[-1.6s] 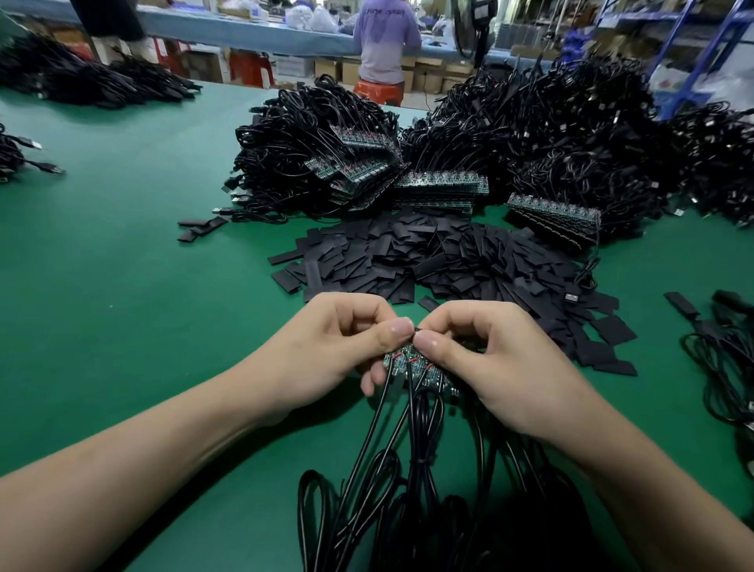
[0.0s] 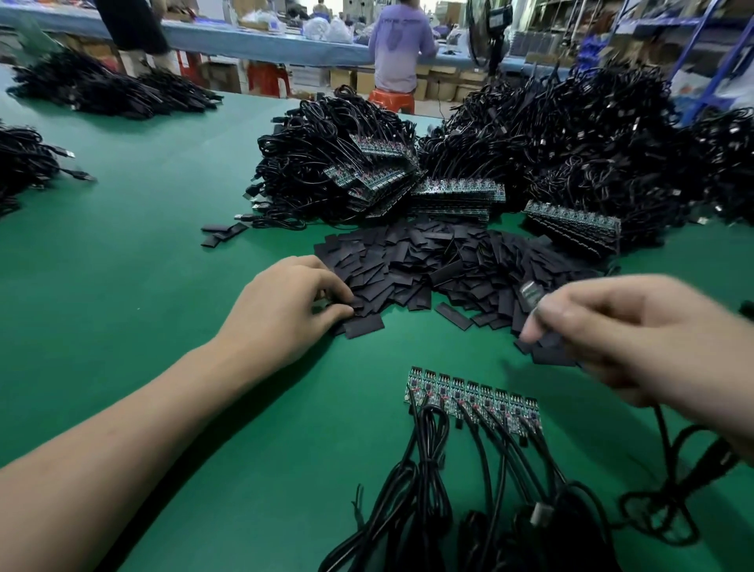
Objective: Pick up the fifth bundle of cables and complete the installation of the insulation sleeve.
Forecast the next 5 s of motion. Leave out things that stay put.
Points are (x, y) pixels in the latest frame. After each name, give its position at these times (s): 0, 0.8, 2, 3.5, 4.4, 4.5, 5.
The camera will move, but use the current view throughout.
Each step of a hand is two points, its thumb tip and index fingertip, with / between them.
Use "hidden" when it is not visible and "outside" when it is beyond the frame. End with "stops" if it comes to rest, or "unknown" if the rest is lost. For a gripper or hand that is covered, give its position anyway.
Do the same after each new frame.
black USB cable with small circuit board: (533, 300) (465, 329) (453, 370) (457, 352) (450, 349) (450, 349) (562, 298)
flat black insulation sleeve: (325, 304) (435, 343) (425, 360) (427, 347) (437, 317) (433, 320) (551, 294)
left hand: (355, 306)/(355, 300) (445, 361)/(449, 338) (438, 377)/(443, 350) (449, 363)/(452, 342) (453, 350)/(439, 291) (449, 351)/(435, 301) (415, 318)/(409, 279)
right hand: (552, 321)/(522, 347) (458, 335)/(454, 374) (457, 369)/(461, 412) (467, 354)/(462, 360) (460, 361)/(449, 365) (459, 360)/(449, 365) (554, 293)/(543, 313)

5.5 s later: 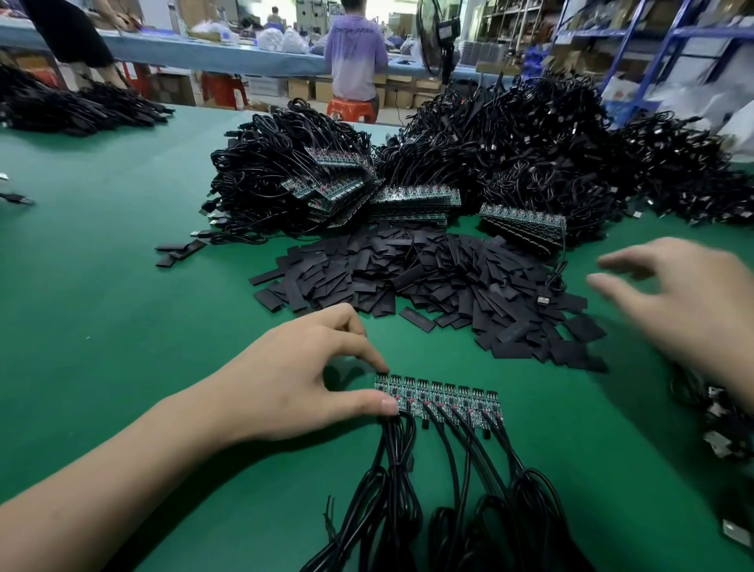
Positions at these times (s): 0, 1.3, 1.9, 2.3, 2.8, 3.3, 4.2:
circuit board strip with black cables: (438, 401) (424, 391) (424, 388) (425, 392) (423, 398) (424, 417) (424, 417)
black USB cable with small circuit board: (383, 390) (386, 386) (389, 380) (388, 381) (385, 367) (406, 336) (427, 329)
flat black insulation sleeve: (331, 339) (331, 339) (331, 339) (331, 339) (331, 339) (331, 339) (394, 343)
left hand: (403, 406)/(390, 371) (390, 369)/(376, 373) (393, 376)/(369, 402) (397, 375)/(351, 395) (398, 360)/(364, 394) (347, 285)/(344, 331) (370, 337)/(392, 332)
right hand: (586, 279)/(593, 273) (406, 373)/(412, 373) (397, 373)/(400, 382) (396, 369)/(401, 387) (395, 365)/(407, 392) (386, 353)/(391, 372) (442, 310)/(433, 356)

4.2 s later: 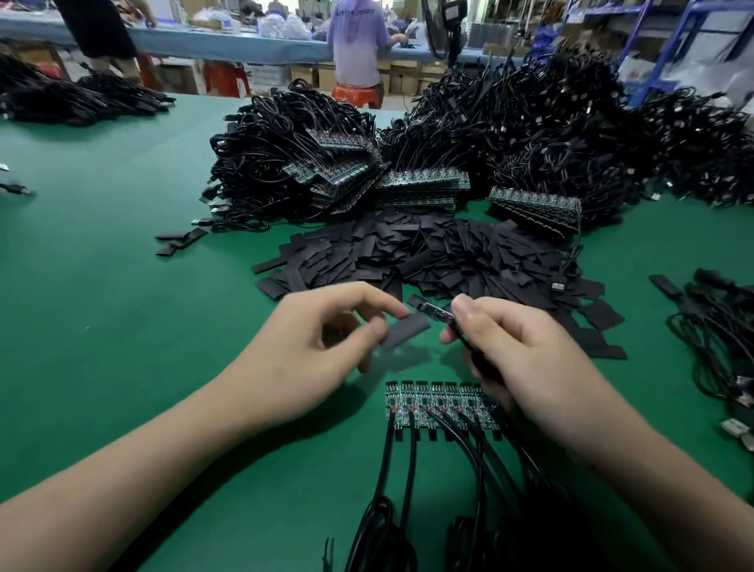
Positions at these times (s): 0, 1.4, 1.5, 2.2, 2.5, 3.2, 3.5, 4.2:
black USB cable with small circuit board: (438, 314) (430, 352) (430, 355) (433, 344) (432, 349) (433, 355) stops
flat black insulation sleeve: (403, 330) (392, 339) (394, 345) (398, 338) (399, 343) stops
left hand: (377, 325)/(401, 319) (405, 347)/(410, 327) (404, 351)/(410, 330) (411, 350)/(411, 326) (410, 354)/(412, 329) (419, 358)/(421, 335) stops
right hand: (455, 294)/(444, 344) (436, 352)/(467, 414) (431, 351)/(470, 413) (435, 344)/(440, 376) (434, 350)/(434, 381) (435, 353)/(431, 387) (440, 346)/(427, 372) (430, 350)/(425, 379)

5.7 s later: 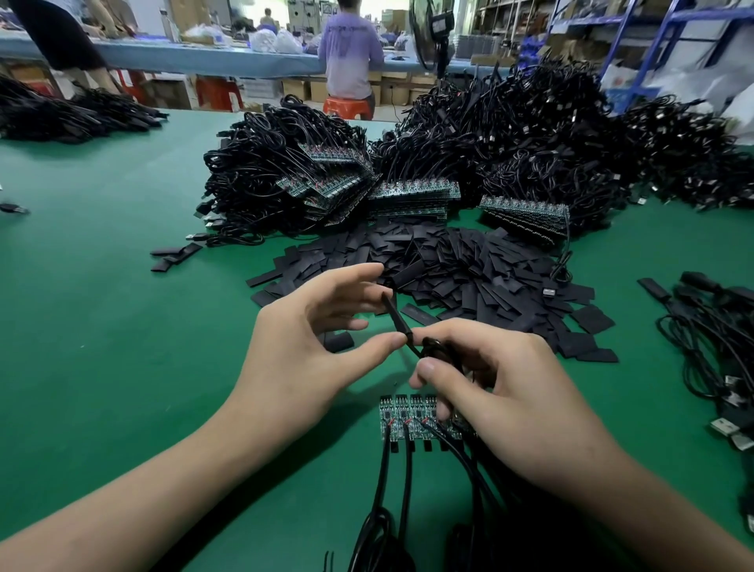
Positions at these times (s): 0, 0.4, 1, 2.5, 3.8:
circuit board strip with black cables: (424, 419) (424, 419) (424, 419) (434, 423) (439, 422)
black USB cable with small circuit board: (412, 343) (415, 342) (532, 289) hidden hidden
black USB cable with small circuit board: (386, 418) (386, 418) (386, 418) (398, 339) (438, 324)
flat black insulation sleeve: (396, 316) (395, 315) (525, 284) hidden hidden
flat black insulation sleeve: (338, 342) (338, 342) hidden hidden (370, 337)
left hand: (400, 338)/(384, 265) (404, 339)/(379, 266) (423, 402)/(404, 355) (401, 325)/(392, 342) (374, 351)/(382, 328)
right hand: (422, 361)/(402, 346) (426, 356)/(403, 339) (521, 299)/(509, 282) (390, 367)/(390, 390) (448, 333)/(466, 371)

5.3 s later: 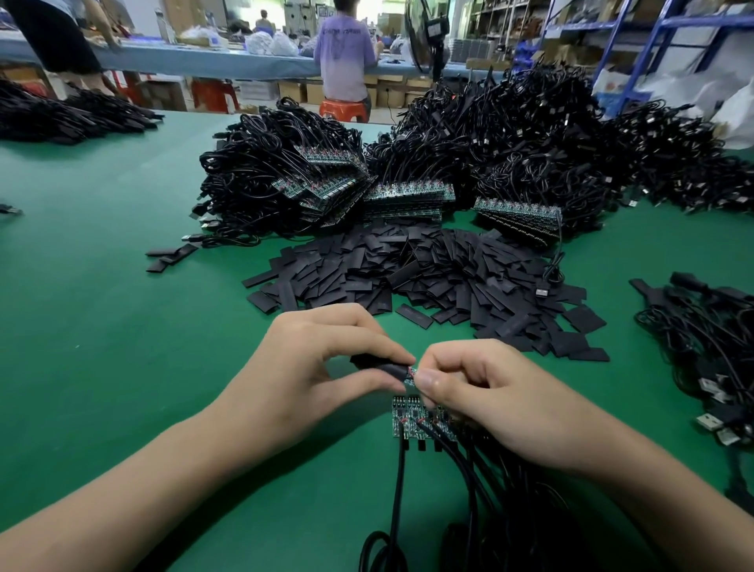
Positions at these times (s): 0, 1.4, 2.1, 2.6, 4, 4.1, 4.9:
circuit board strip with black cables: (430, 420) (430, 420) (430, 420) (430, 420) (430, 420) (430, 420) (444, 409)
black USB cable with small circuit board: (412, 375) (413, 362) (411, 368) (415, 361) (418, 355) (436, 341) hidden
black USB cable with small circuit board: (399, 418) (399, 418) (399, 418) (399, 418) (399, 418) (399, 418) (403, 402)
flat black insulation sleeve: (381, 366) (387, 352) (394, 337) (401, 339) (399, 333) (413, 323) hidden
left hand: (402, 379)/(407, 357) (407, 366)/(409, 339) (404, 367)/(401, 306) (410, 362)/(404, 316) (414, 357)/(401, 298) (410, 348)/(400, 297) (413, 418)/(413, 380)
right hand: (413, 371)/(429, 409) (412, 367)/(414, 385) (410, 383)/(406, 375) (414, 369)/(408, 360) (418, 367)/(411, 373) (432, 351)/(426, 365) (677, 227)/(697, 223)

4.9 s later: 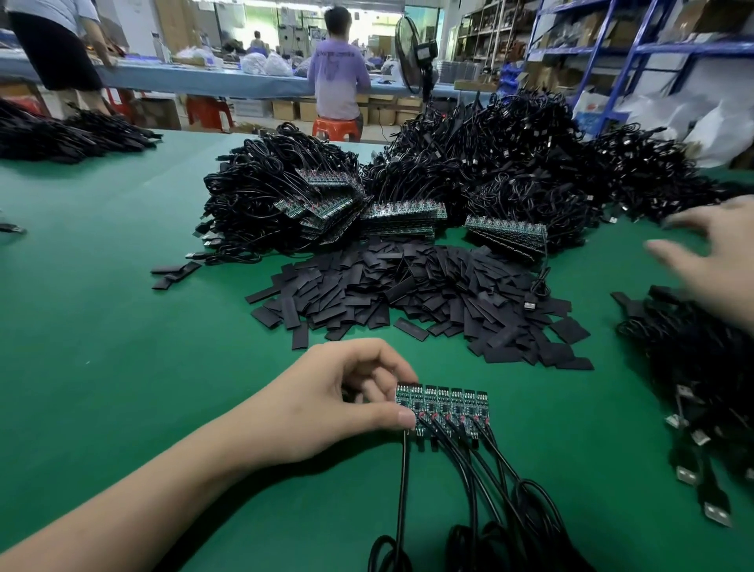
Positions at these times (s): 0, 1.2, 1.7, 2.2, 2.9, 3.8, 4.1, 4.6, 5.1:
circuit board strip with black cables: (443, 412) (422, 423) stops
black USB cable with small circuit board: (404, 408) (383, 351) (409, 364) (478, 277) (413, 346) (411, 376) (411, 381) (416, 389) (414, 363)
flat black insulation sleeve: (343, 354) (343, 354) (343, 354) (326, 350) (372, 349) (372, 365) (373, 365) (389, 380) (385, 357)
left hand: (413, 423)/(413, 388) (397, 358)/(377, 373) (338, 326)/(339, 328) (356, 353)/(349, 352) (386, 347)/(399, 349) (387, 365)/(403, 349) (387, 373)/(392, 357) (404, 395)/(408, 372) (400, 368)/(406, 351)
right hand: (648, 244)/(666, 241) (398, 372)/(396, 374) (398, 405)/(399, 426) (481, 300)/(490, 329) (430, 348)/(435, 382) (425, 379)/(447, 405) (425, 383)/(446, 410) (418, 382)/(434, 409) (425, 373)/(427, 378)

